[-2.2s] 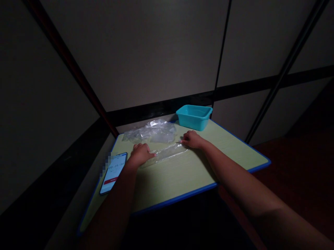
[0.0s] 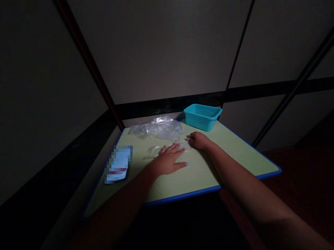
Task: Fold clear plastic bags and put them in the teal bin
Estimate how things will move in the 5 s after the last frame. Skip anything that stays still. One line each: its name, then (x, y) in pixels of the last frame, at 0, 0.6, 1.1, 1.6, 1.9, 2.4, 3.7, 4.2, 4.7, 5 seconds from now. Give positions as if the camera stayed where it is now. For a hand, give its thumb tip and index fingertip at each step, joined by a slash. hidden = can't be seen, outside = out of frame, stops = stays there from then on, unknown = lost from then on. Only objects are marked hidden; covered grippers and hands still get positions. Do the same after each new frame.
left hand: (187, 164)/(186, 150) (181, 155)/(177, 144) (182, 156)/(181, 146) (181, 153)/(176, 140) (184, 156)/(174, 138) (182, 156)/(175, 143) unknown
right hand: (188, 139)/(191, 141) (187, 139)/(190, 140) (188, 138)/(190, 139) (184, 136)/(184, 132) (180, 142)/(176, 132) (177, 146)/(175, 137) (185, 149)/(185, 136) (184, 146)/(185, 130) (183, 142)/(181, 134) (182, 143)/(181, 134)

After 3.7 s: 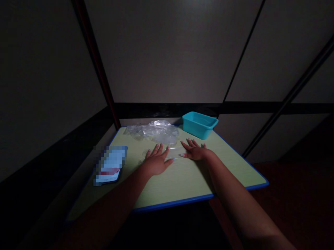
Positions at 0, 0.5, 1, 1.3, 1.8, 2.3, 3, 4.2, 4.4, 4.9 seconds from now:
right hand: (181, 155)/(182, 142) (180, 151)/(182, 136) (179, 148)/(178, 140) (179, 148)/(178, 140) (179, 149)/(178, 140) (179, 148)/(178, 140) (179, 148)/(178, 140) (183, 148)/(185, 146) stops

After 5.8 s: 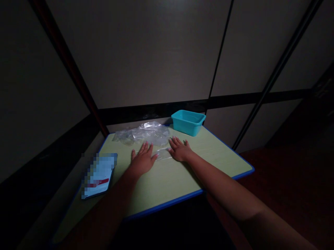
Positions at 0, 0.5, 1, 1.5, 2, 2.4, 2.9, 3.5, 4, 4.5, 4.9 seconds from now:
left hand: (157, 154)/(152, 145) (157, 155)/(151, 145) (156, 157)/(150, 147) (157, 158)/(151, 147) (175, 166)/(167, 150) (174, 161)/(165, 149) unknown
right hand: (168, 148)/(169, 139) (168, 148)/(169, 140) (170, 149)/(171, 140) (172, 149)/(172, 140) (178, 143)/(181, 141) (179, 142)/(180, 142) (180, 142)/(181, 144) (177, 142)/(179, 144) (179, 147)/(178, 147) (178, 143)/(180, 146) (179, 145)/(182, 149)

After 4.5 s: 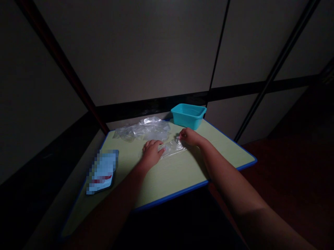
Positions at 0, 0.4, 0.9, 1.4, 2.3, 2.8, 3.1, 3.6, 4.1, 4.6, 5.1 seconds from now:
left hand: (163, 149)/(163, 145) (165, 149)/(163, 144) (166, 149)/(162, 141) (166, 150)/(163, 142) (168, 150)/(164, 141) (173, 156)/(170, 146) (173, 157)/(169, 145) (176, 160)/(172, 146) (175, 161)/(171, 147) (165, 151)/(160, 141) (158, 150)/(154, 141)
right hand: (178, 138)/(180, 140) (179, 139)/(183, 143) (178, 142)/(180, 139) (180, 139)/(182, 141) (176, 136)/(180, 136) (176, 143)/(178, 141) (177, 141)/(179, 141) (176, 141)/(179, 141) (178, 138)/(181, 135) (170, 137)/(171, 133) (160, 154)/(159, 143)

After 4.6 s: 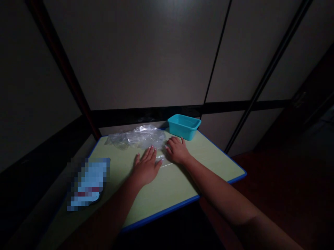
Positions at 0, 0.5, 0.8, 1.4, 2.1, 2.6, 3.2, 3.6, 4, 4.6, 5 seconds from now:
left hand: (160, 161)/(156, 150) (153, 160)/(149, 150) (154, 159)/(149, 150) (155, 160)/(148, 150) (170, 171)/(162, 154) stops
right hand: (167, 147)/(167, 143) (155, 165)/(155, 152) (172, 158)/(170, 148) (175, 156)/(173, 147) (170, 147)/(174, 146) (172, 148)/(175, 150) (172, 148)/(177, 153) (175, 154)/(175, 150) stops

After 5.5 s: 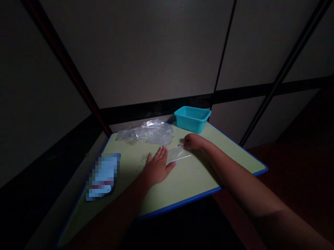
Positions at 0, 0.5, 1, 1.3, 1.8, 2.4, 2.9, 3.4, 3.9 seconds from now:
right hand: (182, 144)/(186, 145) (181, 147)/(184, 147) (181, 147)/(183, 146) (181, 147)/(183, 146) (179, 145)/(181, 145) (177, 139)/(178, 136) (177, 136)/(177, 133) (178, 133)/(180, 132) (184, 133)/(179, 136)

